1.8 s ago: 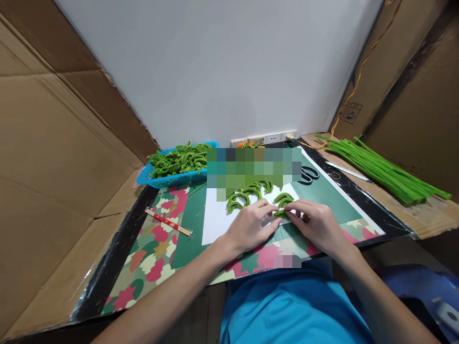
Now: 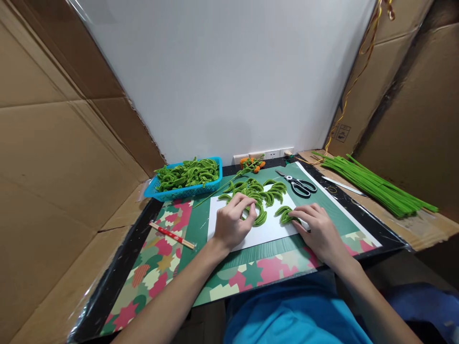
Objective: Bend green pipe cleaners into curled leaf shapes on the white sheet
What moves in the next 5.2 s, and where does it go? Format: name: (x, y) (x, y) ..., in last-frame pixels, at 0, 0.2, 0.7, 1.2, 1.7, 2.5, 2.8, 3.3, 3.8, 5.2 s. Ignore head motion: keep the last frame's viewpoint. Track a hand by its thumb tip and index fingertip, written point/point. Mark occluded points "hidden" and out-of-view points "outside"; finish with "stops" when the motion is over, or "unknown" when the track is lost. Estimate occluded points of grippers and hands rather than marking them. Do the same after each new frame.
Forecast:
left hand: (253, 205)/(257, 204) (252, 204)/(256, 203) (245, 197)/(250, 193) (214, 188)/(213, 181) (205, 191)/(205, 181) (188, 187)/(189, 182) (189, 187)/(192, 185) (187, 181)/(185, 179) (183, 183)/(184, 182) (226, 191)/(233, 191)
right hand: (294, 219)/(288, 217) (294, 220)/(286, 219) (297, 220)/(286, 212) (287, 245)/(279, 246) (289, 245)/(283, 249) (288, 246)/(282, 249) (292, 238)/(287, 241) (350, 204)/(345, 201) (390, 208)/(396, 196) unknown

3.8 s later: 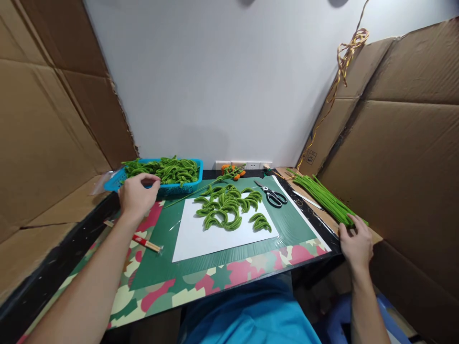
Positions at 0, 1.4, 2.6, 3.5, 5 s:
long green pipe cleaner: hidden hidden (335, 202) (320, 228) (264, 265)
left hand: (158, 183)/(159, 182) (207, 195)/(213, 195) (337, 237)/(337, 222) (265, 216)/(264, 218) (263, 242)/(268, 258)

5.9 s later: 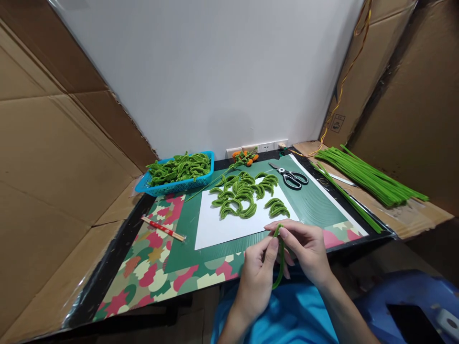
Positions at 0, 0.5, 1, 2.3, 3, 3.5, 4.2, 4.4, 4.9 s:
long green pipe cleaner: (280, 258) (282, 258) (281, 261) (282, 262) (279, 254) (291, 240) (303, 235) (306, 234) (303, 231)
left hand: (279, 237)/(292, 259) (281, 238)/(295, 262) (283, 241)/(294, 269) (283, 241)/(288, 264) (276, 237)/(284, 269) (282, 239)/(282, 268) (281, 238)/(280, 263) stops
right hand: (280, 229)/(269, 229) (281, 230)/(272, 228) (281, 232)/(272, 234) (280, 233)/(271, 237) (285, 227)/(277, 235) (307, 217)/(299, 219) (331, 213)/(319, 216) (334, 213)/(322, 217) (332, 208)/(320, 210)

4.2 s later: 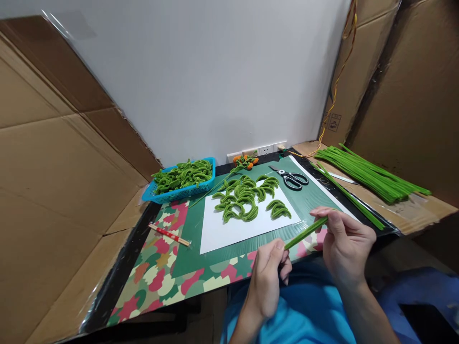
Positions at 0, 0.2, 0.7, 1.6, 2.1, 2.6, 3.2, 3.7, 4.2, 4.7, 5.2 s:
long green pipe cleaner: (304, 234) (306, 234) (304, 231) (303, 227) (304, 227) (302, 228) (295, 236) (288, 236) (287, 233) (283, 240) (277, 262)
left hand: (283, 238)/(283, 263) (283, 238)/(283, 264) (279, 234)/(284, 262) (279, 234)/(279, 259) (281, 234)/(279, 259) (279, 234)/(287, 257) (290, 239)/(295, 255) (288, 240)/(289, 239) (282, 237)/(284, 241) (279, 235)/(280, 239) (266, 227)/(264, 232)
right hand: (329, 211)/(318, 215) (332, 212)/(321, 216) (331, 206)/(320, 209) (329, 205)/(318, 211) (330, 205)/(318, 210) (326, 205)/(316, 210) (314, 209)/(303, 213) (294, 219)/(292, 230) (292, 220)/(295, 236) (292, 221)/(288, 229) (302, 215)/(295, 221)

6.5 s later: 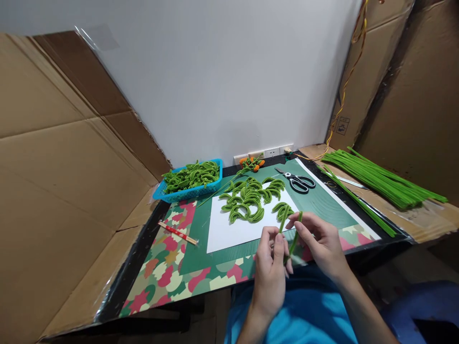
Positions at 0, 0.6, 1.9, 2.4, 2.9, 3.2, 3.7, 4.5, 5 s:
long green pipe cleaner: (290, 251) (290, 244) (287, 238) (287, 237) (287, 238) (287, 236) (291, 233) (288, 231) (288, 224)
left hand: (282, 232)/(285, 239) (285, 224)/(292, 240) (282, 227)/(288, 235) (280, 226)/(287, 234) (280, 225)/(287, 231) (282, 225)/(288, 231) (288, 230)/(292, 247) (276, 231)/(279, 227) (265, 224)/(271, 223)
right hand: (296, 224)/(289, 221) (292, 221)/(284, 218) (299, 218)/(294, 208) (301, 217)/(297, 208) (301, 217)/(295, 211) (302, 216)/(297, 208) (300, 228)/(292, 214) (311, 222)/(312, 216) (316, 221)/(320, 217)

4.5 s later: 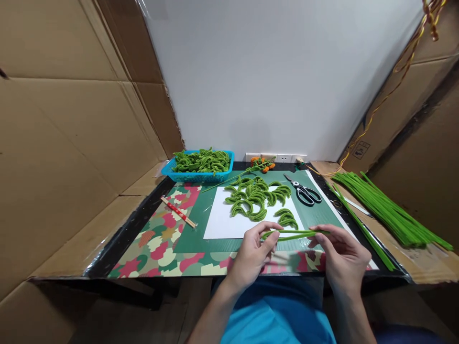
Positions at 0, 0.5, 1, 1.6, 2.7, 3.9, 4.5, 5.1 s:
long green pipe cleaner: (290, 235) (292, 229) (290, 232) (290, 231) (288, 237) (282, 233) (282, 230) (283, 230)
left hand: (280, 232)/(281, 230) (271, 223)/(273, 224) (268, 222)/(269, 229) (268, 219)/(270, 227) (274, 225)/(272, 242) (281, 231)/(278, 235) (280, 233)/(279, 240) (280, 232)/(277, 231)
right hand: (315, 232)/(317, 227) (320, 233)/(325, 230) (318, 234)/(322, 232) (316, 234)/(319, 231) (307, 243)/(309, 238) (301, 234)/(299, 238) (286, 242)/(279, 236) (287, 240)/(281, 237)

